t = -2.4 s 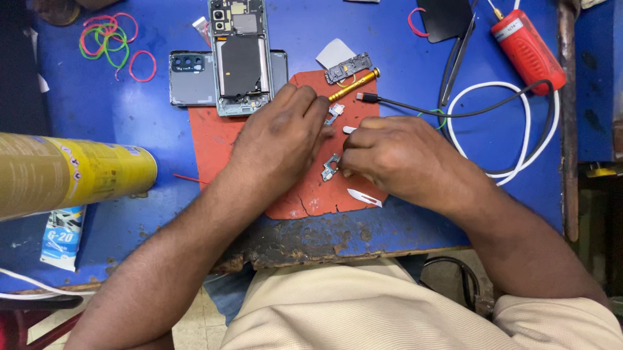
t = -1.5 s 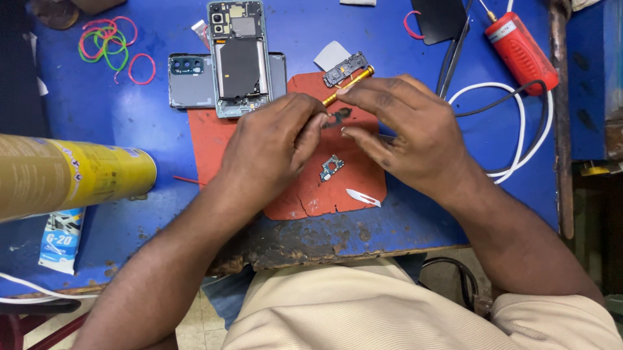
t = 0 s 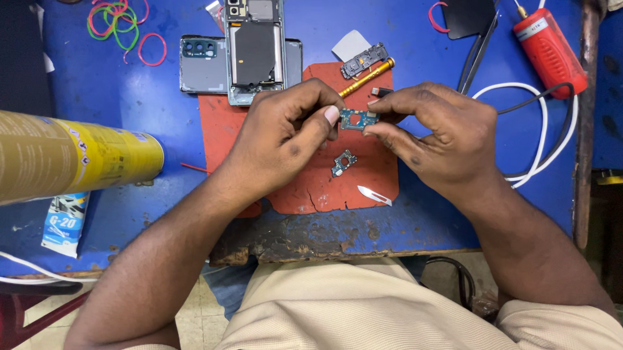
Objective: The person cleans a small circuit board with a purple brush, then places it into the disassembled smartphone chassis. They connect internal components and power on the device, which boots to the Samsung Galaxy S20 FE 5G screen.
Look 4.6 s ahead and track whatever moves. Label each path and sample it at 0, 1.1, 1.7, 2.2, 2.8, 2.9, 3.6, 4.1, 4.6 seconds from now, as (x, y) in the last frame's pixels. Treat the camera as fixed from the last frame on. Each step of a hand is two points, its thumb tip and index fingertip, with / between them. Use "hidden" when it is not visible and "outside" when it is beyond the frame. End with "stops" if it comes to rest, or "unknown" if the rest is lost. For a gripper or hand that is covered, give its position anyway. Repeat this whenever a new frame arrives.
left hand: (333, 110)/(338, 115) (338, 116)/(329, 121) (337, 118)/(330, 126) (340, 121)/(331, 129) (337, 120)/(343, 113) (336, 119)/(340, 114) (336, 122)/(342, 96) (333, 126)/(341, 100) (335, 131)/(340, 102)
right hand: (366, 126)/(380, 106) (365, 127)/(384, 110) (361, 129)/(383, 112) (381, 123)/(377, 108) (382, 119)/(376, 104) (383, 118)/(377, 104) (376, 128)/(375, 110) stops

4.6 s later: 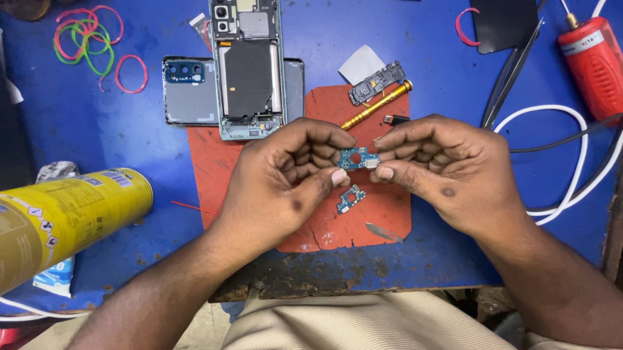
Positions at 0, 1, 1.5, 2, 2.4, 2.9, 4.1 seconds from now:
small blue circuit board: (359, 158) (364, 159) (363, 160) (363, 161) (333, 136) (323, 147) outside
purple brush: (440, 228) (440, 228) (440, 228) (440, 228) (440, 228) (462, 263) outside
left hand: (342, 175)/(348, 143) (344, 174)/(345, 149) (345, 171)/(352, 137) (344, 173)/(350, 147) (319, 148)/(314, 127) (311, 148)/(325, 141) outside
right hand: (389, 166)/(385, 144) (398, 162)/(406, 158) (385, 160)/(395, 161) (385, 160)/(395, 163) (432, 152)/(434, 140) (433, 226)/(436, 195) outside

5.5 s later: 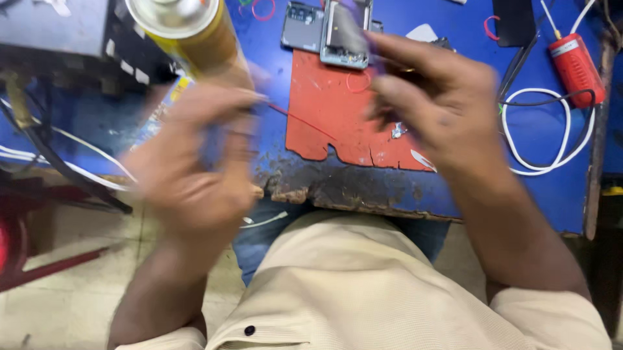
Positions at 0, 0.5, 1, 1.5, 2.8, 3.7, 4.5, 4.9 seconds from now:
purple brush: (375, 60) (417, 147) (426, 135) (422, 135) (416, 137) (417, 137) (415, 137) (424, 136)
left hand: (238, 106)/(243, 96) (360, 135)/(371, 129) (362, 143)/(370, 139) stops
right hand: (377, 80)/(372, 38) (420, 146)/(424, 140) (395, 152)/(400, 144) (394, 152)/(397, 143) (387, 154)/(387, 146) (391, 151)/(393, 148) (384, 154)/(383, 146) (394, 156)/(393, 146)

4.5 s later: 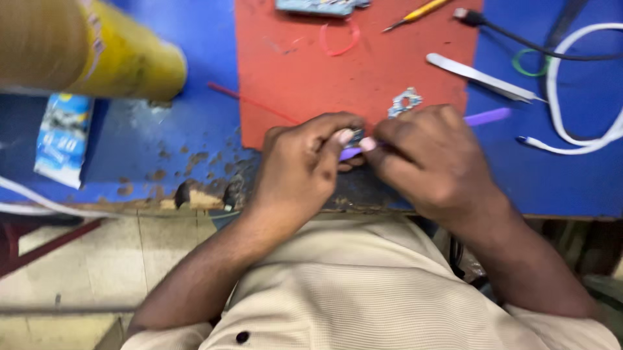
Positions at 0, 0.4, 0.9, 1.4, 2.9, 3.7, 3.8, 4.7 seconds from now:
small blue circuit board: (353, 137) (356, 135) (357, 135) (356, 135) (368, 144) (368, 144) (367, 143) (363, 143)
purple brush: (421, 135) (432, 130) (433, 131) (429, 134) (507, 129) (478, 125) (455, 140) (385, 157)
left hand: (346, 133)/(356, 123) (348, 132)/(359, 123) (346, 133)/(359, 123) (346, 132)/(359, 124) (361, 138)/(361, 123) (357, 159)/(354, 119) (363, 165)/(355, 118) (364, 162)/(354, 123)
right hand: (376, 154)/(375, 144) (390, 154)/(388, 142) (391, 152)/(390, 140) (387, 150)/(387, 140) (506, 126)/(526, 133) (482, 136)/(496, 127) (463, 154)/(463, 130) (388, 203)/(379, 146)

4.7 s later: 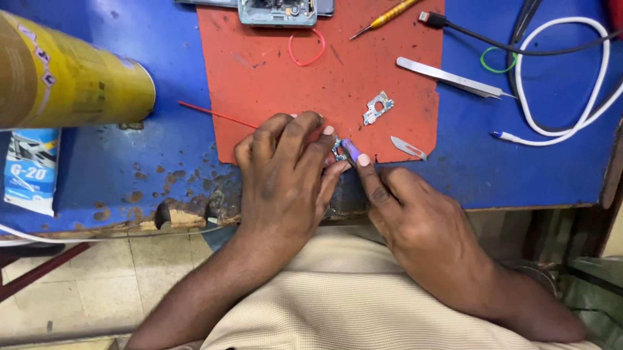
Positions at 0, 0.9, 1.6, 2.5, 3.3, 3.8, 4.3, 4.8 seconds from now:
purple brush: (362, 162) (347, 142) (353, 148) (433, 149) (449, 154) (468, 125) (481, 123) (502, 132)
right hand: (369, 207)/(354, 153) (366, 198)/(352, 143) (365, 197)/(352, 141) (415, 146)/(416, 146) (401, 168)/(393, 148) (465, 132)/(470, 137) (482, 134)/(489, 130) (458, 143)/(468, 141)

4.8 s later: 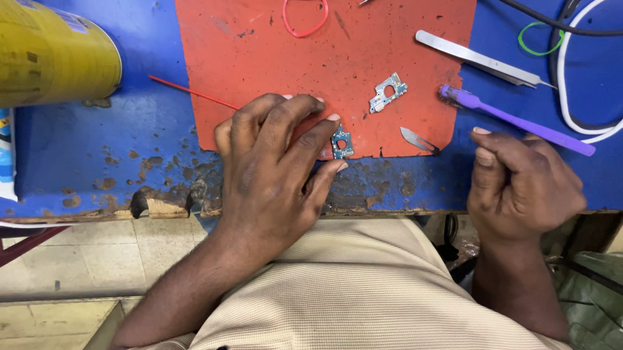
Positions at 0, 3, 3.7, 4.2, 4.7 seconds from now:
small blue circuit board: (342, 144) (446, 168) (452, 132) (439, 154) (427, 175)
opened smartphone chassis: hidden hidden (360, 185) (339, 262) (330, 266)
right hand: (478, 140)/(490, 137) (434, 169)/(474, 161) (455, 148)/(445, 141) (401, 208)/(391, 195) (436, 172)/(447, 151)

